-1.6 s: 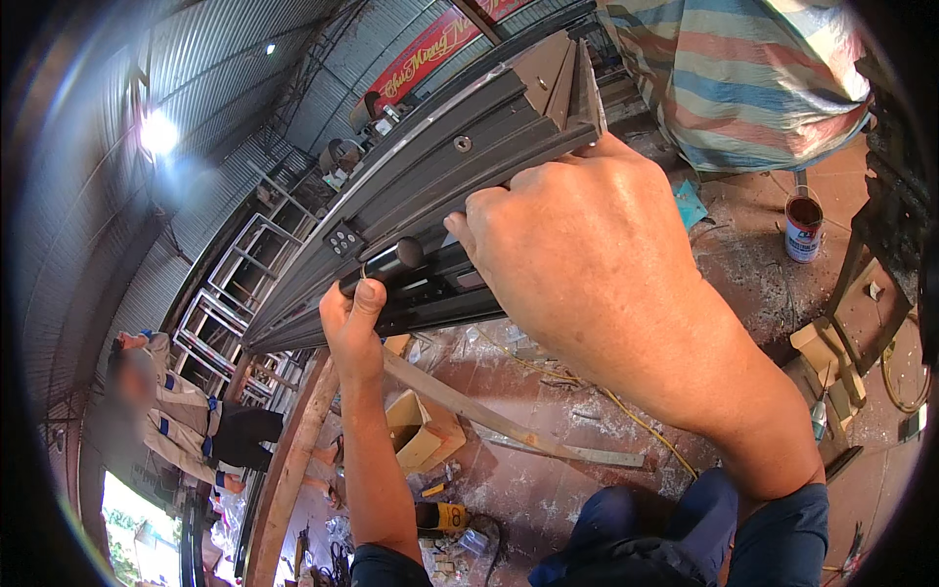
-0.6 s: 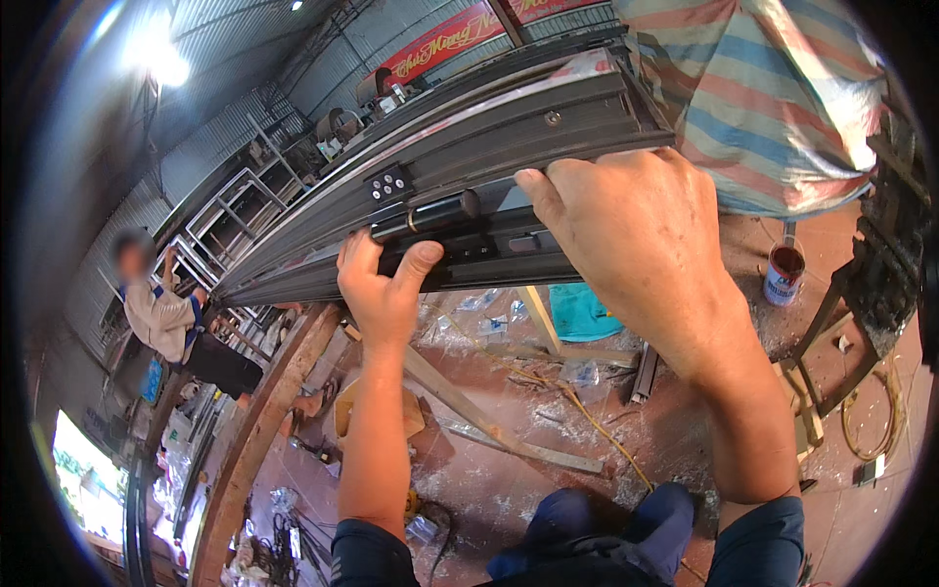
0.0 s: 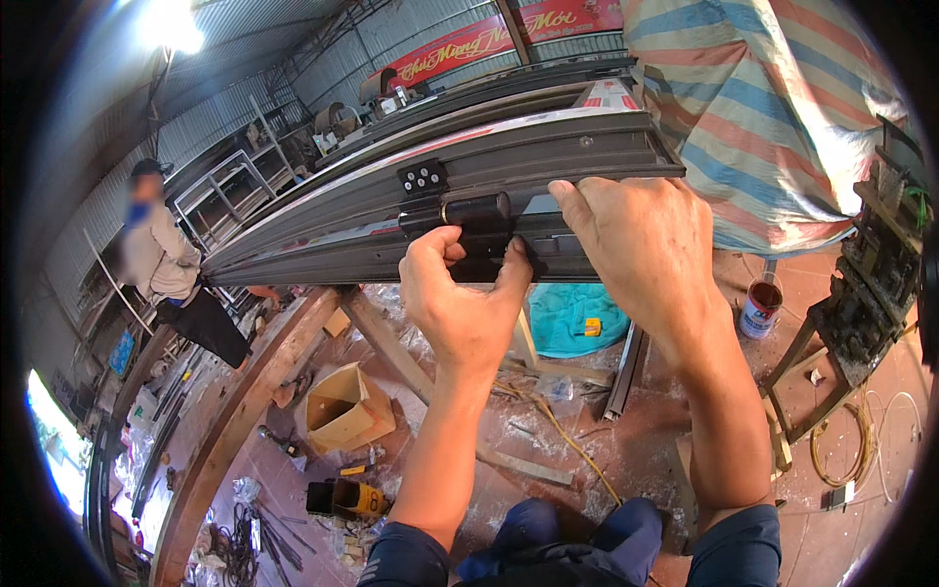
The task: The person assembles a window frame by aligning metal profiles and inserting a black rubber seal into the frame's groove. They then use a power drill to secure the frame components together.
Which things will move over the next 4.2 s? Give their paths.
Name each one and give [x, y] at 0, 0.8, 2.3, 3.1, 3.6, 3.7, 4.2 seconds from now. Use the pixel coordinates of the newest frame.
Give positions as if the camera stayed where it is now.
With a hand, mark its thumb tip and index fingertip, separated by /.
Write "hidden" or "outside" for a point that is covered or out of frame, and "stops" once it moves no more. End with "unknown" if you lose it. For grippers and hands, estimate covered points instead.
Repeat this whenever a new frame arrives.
dark aluminium window frame with hinge and white protective tape: [448, 164] [461, 173] [398, 202] [448, 168] [414, 160] [412, 167] [420, 184]
left hand: [510, 250]/[456, 232] [494, 257]/[439, 246] [498, 246]/[449, 225] [479, 243]/[436, 217] [503, 296]/[450, 288] [511, 303]/[458, 296] [521, 358]/[478, 317]
right hand: [558, 191]/[594, 218] [556, 198]/[588, 220] [505, 238]/[563, 211] [495, 232]/[541, 231] [530, 299]/[555, 259] [547, 325]/[571, 287] [648, 122]/[660, 148]

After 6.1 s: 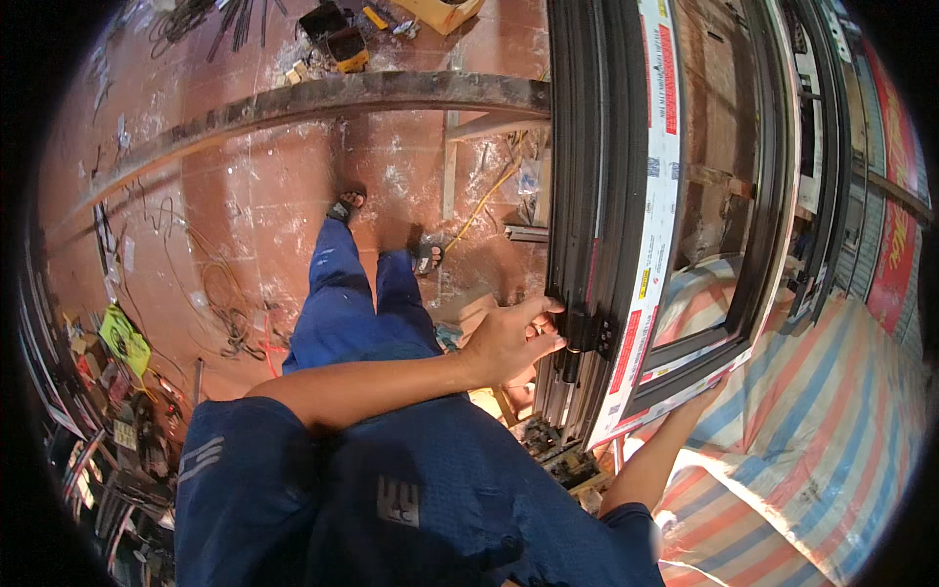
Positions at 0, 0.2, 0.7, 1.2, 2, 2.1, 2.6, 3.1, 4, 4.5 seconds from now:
dark aluminium window frame with hinge and white protective tape: [660, 198] [670, 193] [681, 199] [683, 216] [688, 195] [694, 195] [682, 196] [673, 208] [680, 236] [704, 229]
left hand: [557, 344]/[556, 312] [562, 353]/[559, 316] [558, 371]/[563, 330] [560, 374]/[560, 333] [569, 372]/[572, 328] [569, 373]/[572, 328] [561, 358]/[552, 312] [553, 364]/[556, 332] [554, 359]/[542, 318] [572, 370]/[583, 336]
right hand: [730, 370]/[721, 350] [735, 368]/[726, 346] [735, 366]/[725, 347] [733, 367]/[724, 352] [735, 376]/[738, 376] [695, 374]/[728, 355] [557, 387]/[654, 348] [555, 383]/[656, 345] [566, 383]/[664, 354] [579, 386]/[681, 360]

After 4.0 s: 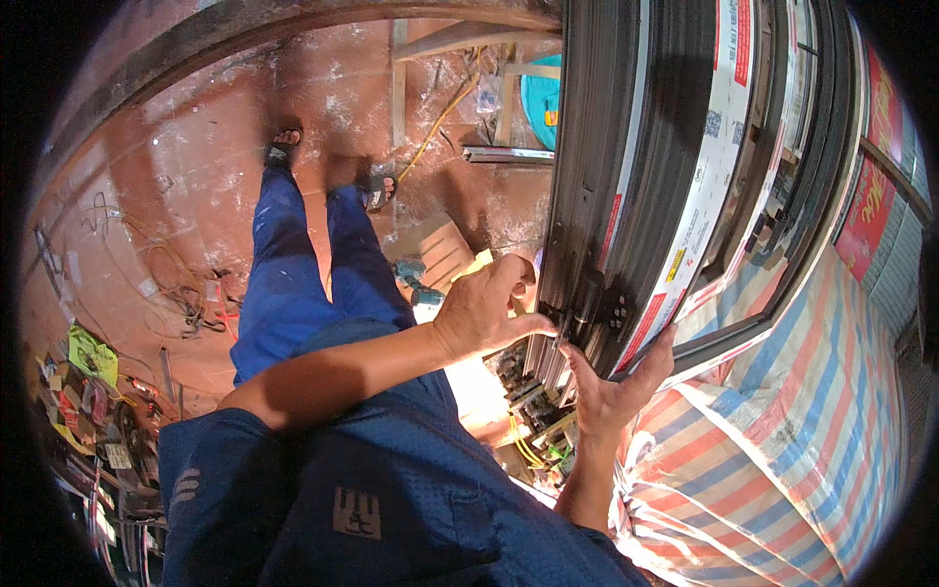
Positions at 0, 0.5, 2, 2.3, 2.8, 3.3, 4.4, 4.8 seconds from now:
dark aluminium window frame with hinge and white protective tape: [697, 191] [723, 186] [680, 21] [684, 17] [684, 15] [676, 10] [667, 165] [676, 231]
left hand: [548, 326]/[531, 277] [570, 338]/[575, 291] [554, 297]/[543, 292] [551, 280]/[542, 279] [550, 282]/[543, 278] [546, 281]/[541, 274] [546, 280]/[554, 261] [579, 293]/[585, 283]
right hand: [562, 351]/[674, 324] [579, 355]/[690, 328] [558, 325]/[658, 312] [556, 320]/[659, 306] [556, 321]/[657, 304] [555, 320]/[657, 305] [528, 363]/[549, 372] [558, 318]/[589, 334]

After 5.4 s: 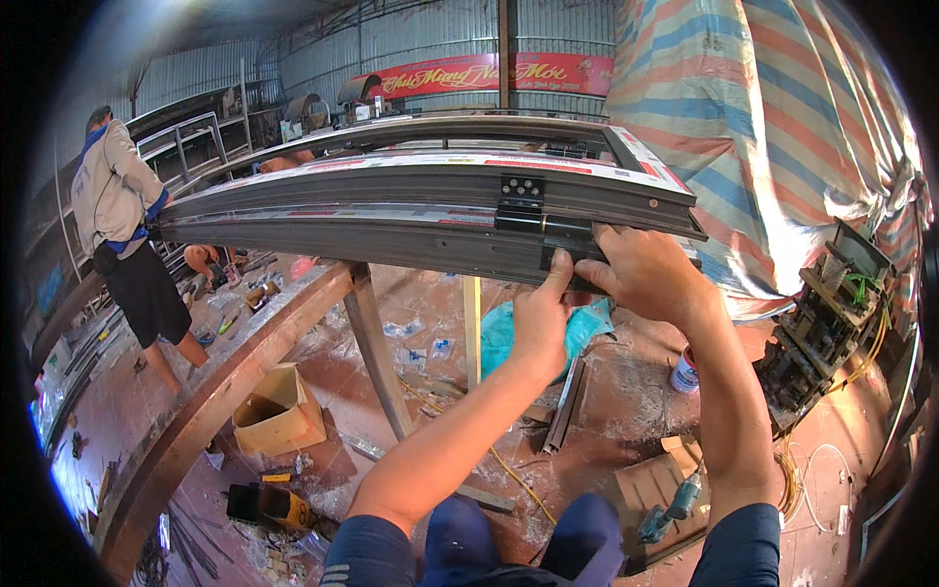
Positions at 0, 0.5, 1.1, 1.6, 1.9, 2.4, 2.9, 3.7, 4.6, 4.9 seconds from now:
dark aluminium window frame with hinge and white protective tape: [440, 179] [439, 181] [475, 184] [491, 189] [490, 188] [427, 193] [404, 191] [409, 185] [462, 187] [466, 188]
left hand: [558, 249]/[577, 264] [510, 263]/[464, 228] [544, 275]/[489, 240] [545, 273]/[491, 238] [511, 288]/[477, 256] [447, 576]/[445, 577] [502, 545]/[501, 541] [510, 524]/[504, 523] [518, 539]/[507, 535] [507, 555]/[500, 550]
right hand: [581, 270]/[607, 251] [584, 269]/[609, 247] [590, 272]/[607, 251] [571, 271]/[601, 253] [570, 271]/[601, 254] [577, 269]/[603, 248] [583, 263]/[601, 223] [572, 260]/[596, 240] stops

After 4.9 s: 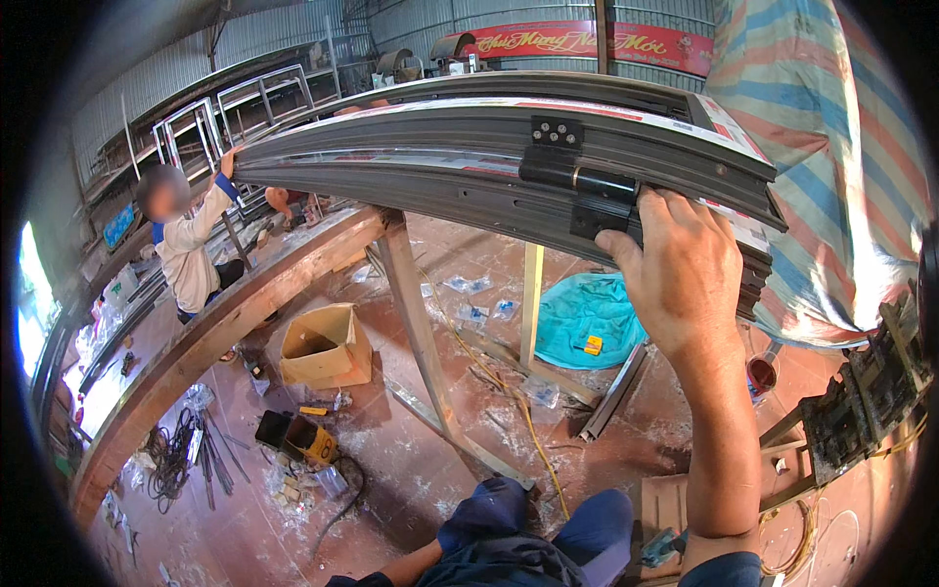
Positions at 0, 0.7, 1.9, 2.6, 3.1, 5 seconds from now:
dark aluminium window frame with hinge and white protective tape: [491, 132] [491, 130] [457, 132] [487, 129] [500, 127] [572, 131]
left hand: [500, 538]/[496, 530] [505, 532]/[506, 521] [442, 558]/[447, 546] [539, 286]/[540, 273] [591, 224]/[595, 201] [504, 181]/[475, 159]
right hand: [611, 238]/[645, 207] [613, 239]/[646, 200] [625, 240]/[655, 199] [617, 241]/[651, 213] [619, 241]/[627, 219] [745, 482]/[741, 485]

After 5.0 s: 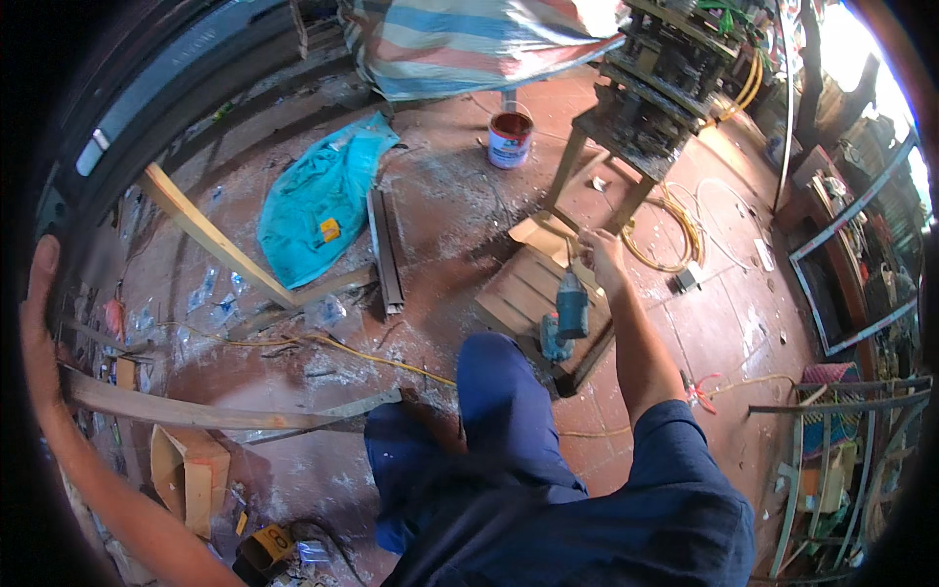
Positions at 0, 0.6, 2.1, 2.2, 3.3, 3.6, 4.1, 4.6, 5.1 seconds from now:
left hand: [58, 239]/[51, 238] [84, 224]/[66, 208] [105, 217]/[68, 195] [104, 213]/[68, 194] [106, 202]/[73, 204] [96, 210]/[68, 214] [93, 220]/[72, 219] [85, 223]/[74, 211] [86, 223]/[69, 204]
right hand: [582, 229]/[581, 234] [565, 233]/[565, 237] [285, 172]/[282, 71] [225, 180]/[203, 67] [177, 123]/[174, 28] [180, 116]/[175, 21] [152, 144]/[164, 43] [164, 119]/[174, 32] [209, 78]/[178, 21]

